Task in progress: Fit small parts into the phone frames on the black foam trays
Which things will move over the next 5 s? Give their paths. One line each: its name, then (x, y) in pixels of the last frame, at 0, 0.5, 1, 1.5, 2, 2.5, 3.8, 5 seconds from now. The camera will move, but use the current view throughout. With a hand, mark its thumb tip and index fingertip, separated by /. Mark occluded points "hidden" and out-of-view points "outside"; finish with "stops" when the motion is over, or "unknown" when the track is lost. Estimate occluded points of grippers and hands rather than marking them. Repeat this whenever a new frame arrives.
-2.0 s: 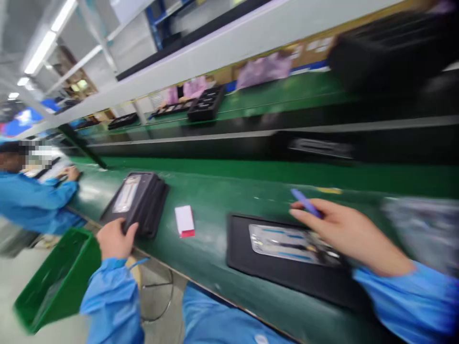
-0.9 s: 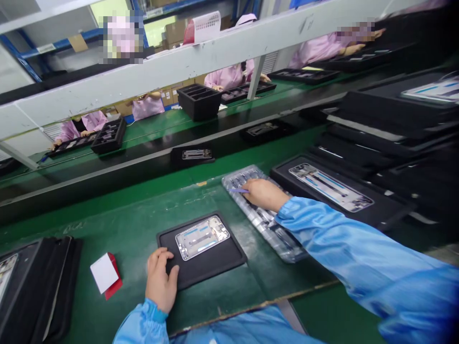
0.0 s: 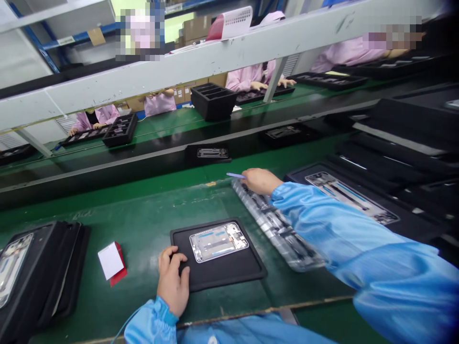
purple tweezers: (236, 176) (252, 190) (235, 271) (236, 294) (238, 243) (223, 247) (223, 259) (237, 244)
black foam tray: (218, 254) (214, 256) (211, 256) (211, 256) (218, 261) (215, 271) (214, 267) (215, 266)
silver phone frame: (219, 242) (218, 241) (215, 241) (215, 241) (219, 246) (214, 260) stops
small phone part: hidden (239, 209) (211, 269) (221, 267) (228, 235) hidden hidden hidden
left hand: (183, 268)/(186, 260) (204, 251)/(202, 244) (213, 263)/(207, 261) (227, 266)/(222, 258) (209, 269)/(205, 239) (203, 286)/(190, 240) (204, 281)/(195, 243) (203, 281)/(195, 244)
right hand: (242, 180)/(245, 180) (243, 199)/(244, 201) (223, 273)/(216, 253) (234, 271)/(220, 269) (235, 237)/(230, 236) (229, 241)/(221, 242) (227, 250)/(219, 248) (223, 244)/(222, 246)

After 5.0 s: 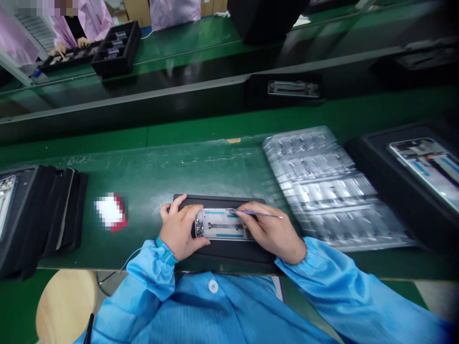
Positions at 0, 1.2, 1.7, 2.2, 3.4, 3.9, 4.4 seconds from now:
purple tweezers: (257, 214) (225, 92) (300, 110) (363, 143) (419, 86) (284, 243) (275, 259)
black foam tray: (224, 232) (189, 109) (240, 93) stops
silver phone frame: (225, 225) (189, 102) (243, 89) stops
black foam tray: (11, 218) outside (90, 216) (177, 204) (247, 231) stops
silver phone frame: (5, 205) outside (79, 205) (168, 189) (248, 213) stops
small phone part: hidden hidden hidden hidden (352, 117) (263, 261) (258, 248)
left hand: (207, 240)/(203, 206) (34, 255)/(3, 258) unknown
right hand: (239, 212)/(236, 213) (211, 103)/(216, 101) (277, 132)/(275, 129) (359, 152)/(354, 151) (352, 116)/(347, 117) (265, 256)/(270, 256) (273, 252)/(258, 245)

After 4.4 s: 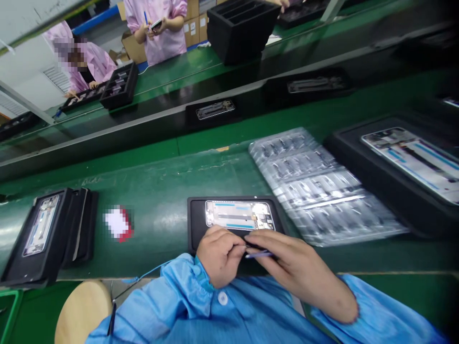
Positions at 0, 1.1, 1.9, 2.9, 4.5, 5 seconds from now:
purple tweezers: (259, 254) (235, 229) (234, 232) (267, 218) (167, 145) (308, 93)
black foam tray: (235, 229) (232, 243) (231, 243) (233, 242) (155, 137) (176, 121)
silver phone frame: (240, 215) (230, 231) (229, 231) (230, 229) (155, 131) (177, 117)
black foam tray: (39, 234) (39, 234) (39, 234) (39, 234) (44, 243) (138, 236)
silver phone frame: (42, 224) (42, 224) (42, 224) (42, 224) (39, 235) (130, 227)
left hand: (244, 245)/(247, 247) (227, 248)/(224, 241) (227, 249)/(225, 243) (227, 249)/(225, 242) (56, 263)/(39, 265) unknown
right hand: (257, 247)/(244, 242) (246, 222)/(237, 218) (247, 227)/(237, 220) (249, 218)/(247, 218) (167, 145)/(172, 148) (301, 107)/(300, 104)

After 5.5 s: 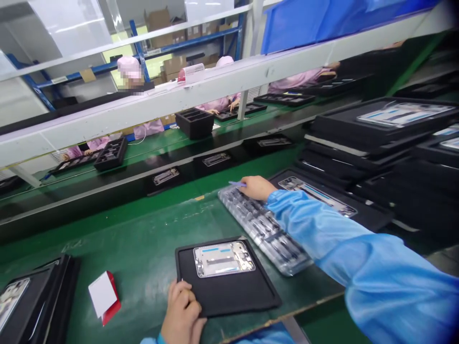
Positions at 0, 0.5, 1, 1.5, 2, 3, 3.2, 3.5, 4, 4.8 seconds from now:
purple tweezers: (237, 184) (239, 178) (225, 245) (241, 325) (257, 293) (231, 286) (230, 288) (230, 290) (235, 286) (243, 264)
black foam tray: (227, 276) (224, 275) (214, 279) (214, 279) (223, 280) (226, 305) stops
silver phone frame: (224, 259) (220, 257) (206, 261) (206, 261) (216, 255) (213, 278) (212, 278) (210, 278) (209, 277) (215, 276)
small phone part: hidden hidden (212, 260) (219, 293) (238, 265) hidden hidden hidden hidden hidden
left hand: (204, 314)/(208, 309) (190, 296)/(192, 297) (214, 262)/(209, 260) (220, 286)/(215, 283) (211, 275)/(199, 248) (219, 312)/(208, 277) stops
right hand: (238, 187)/(243, 185) (241, 182)/(244, 184) (212, 246)/(211, 251) (236, 299)/(218, 296) (245, 273)/(236, 269) (229, 268)/(223, 267) (228, 270)/(223, 267) (229, 271)/(224, 270) (234, 274)/(223, 265) (227, 264)/(229, 268)

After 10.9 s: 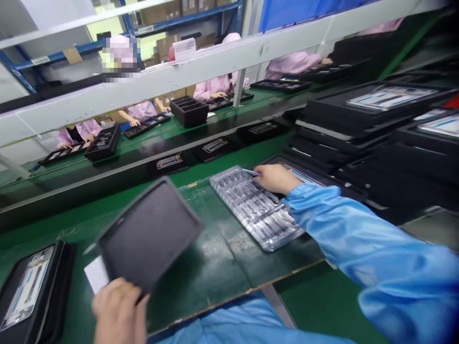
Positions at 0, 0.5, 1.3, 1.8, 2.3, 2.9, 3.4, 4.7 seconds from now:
purple tweezers: (251, 173) (215, 179) (229, 178) (239, 178) (235, 185) (232, 194) (213, 235) hidden
black foam tray: (148, 236) (206, 255) (201, 256) (203, 257) (203, 256) (197, 258) (194, 258) (200, 255)
silver phone frame: (16, 287) (16, 287) (171, 244) (192, 249) (195, 249) (189, 251) (186, 251) (198, 251)
small phone part: hidden hidden hidden hidden hidden (220, 211) (196, 251) hidden
left hand: (141, 293)/(141, 293) (187, 291)/(186, 285) (181, 290)/(179, 282) (182, 289)/(184, 274) (184, 290)/(187, 280) (188, 260)/(185, 252) (197, 254)/(192, 251) (192, 258)/(186, 242)
right hand: (253, 178)/(253, 177) (214, 183)/(217, 182) (197, 252)/(186, 238) (236, 181)/(238, 181) (234, 188)/(236, 187) (218, 202)/(219, 203) (199, 241)/(196, 233) (200, 239)/(197, 238)

